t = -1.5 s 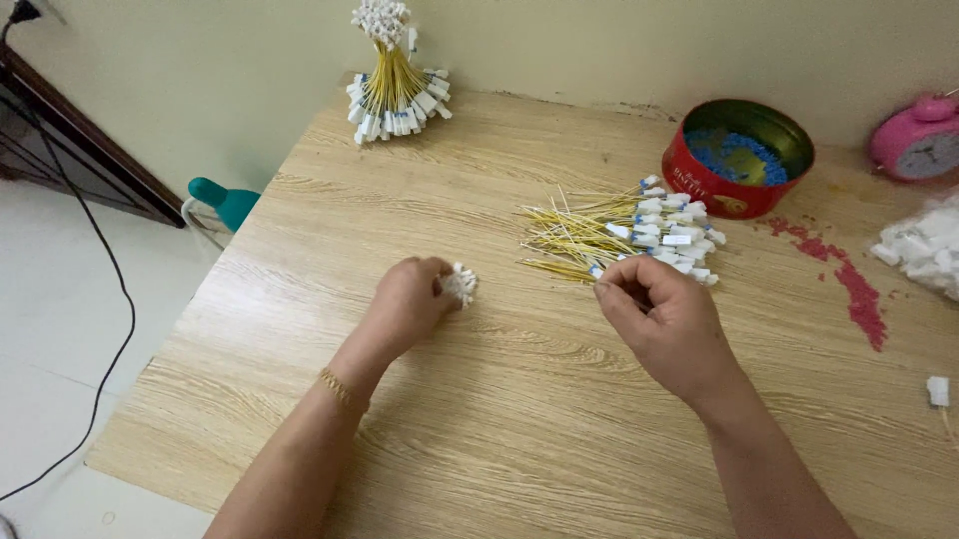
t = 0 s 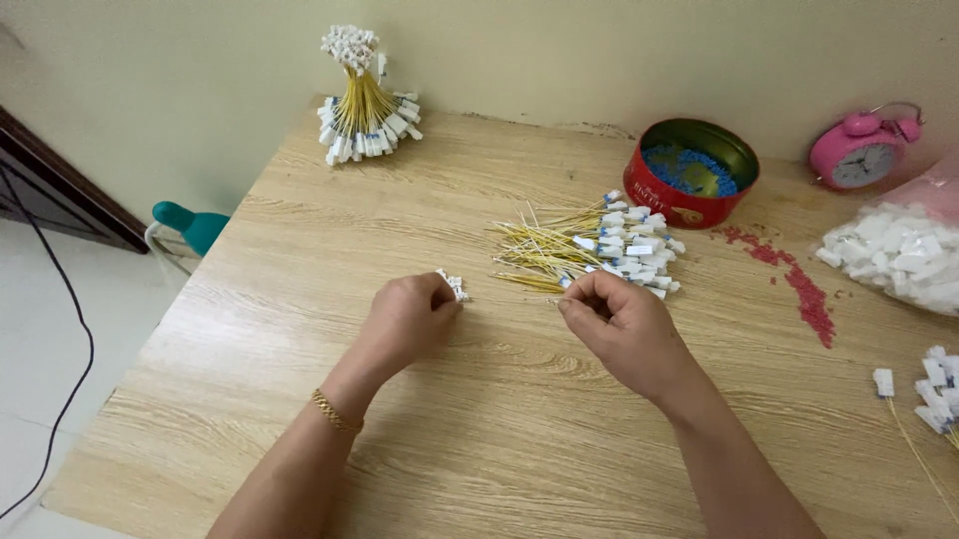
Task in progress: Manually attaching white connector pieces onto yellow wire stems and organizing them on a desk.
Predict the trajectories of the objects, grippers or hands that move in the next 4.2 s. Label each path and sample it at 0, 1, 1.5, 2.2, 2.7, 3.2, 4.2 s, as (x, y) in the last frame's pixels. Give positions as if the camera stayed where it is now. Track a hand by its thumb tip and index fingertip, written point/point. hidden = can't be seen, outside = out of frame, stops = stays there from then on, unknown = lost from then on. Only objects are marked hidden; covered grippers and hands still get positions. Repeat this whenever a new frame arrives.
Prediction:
left hand: (453, 305)/(443, 305) (540, 292)/(553, 292) (536, 286)/(545, 289) (532, 287)/(537, 295) (532, 294)/(545, 287) (534, 295)/(544, 294) (528, 291)/(542, 285)

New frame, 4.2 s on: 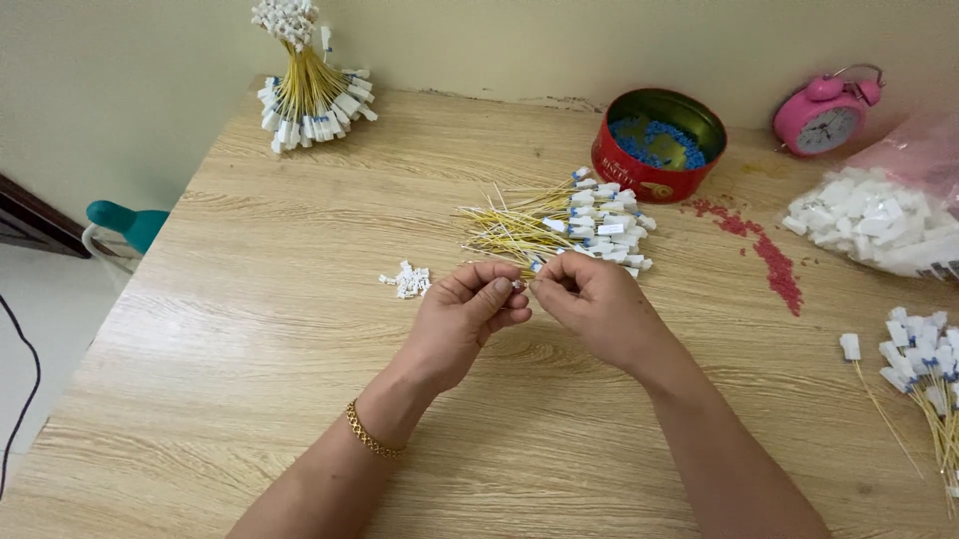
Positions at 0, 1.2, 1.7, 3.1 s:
yellow wire stem with white connector: (566, 290) (564, 319) (558, 319) (546, 353)
small white connector piece: (517, 284) (517, 286) hidden (474, 354)
loose bunch of yellow wires with white and blue connectors: (563, 226) (563, 226) (563, 226) (560, 255)
left hand: (503, 280)/(517, 273) (506, 283)/(517, 278) (506, 289)/(518, 286) (526, 252)/(530, 227)
right hand: (538, 285)/(541, 295) (529, 288)/(532, 293) (521, 291)/(529, 303) (588, 239)/(593, 222)

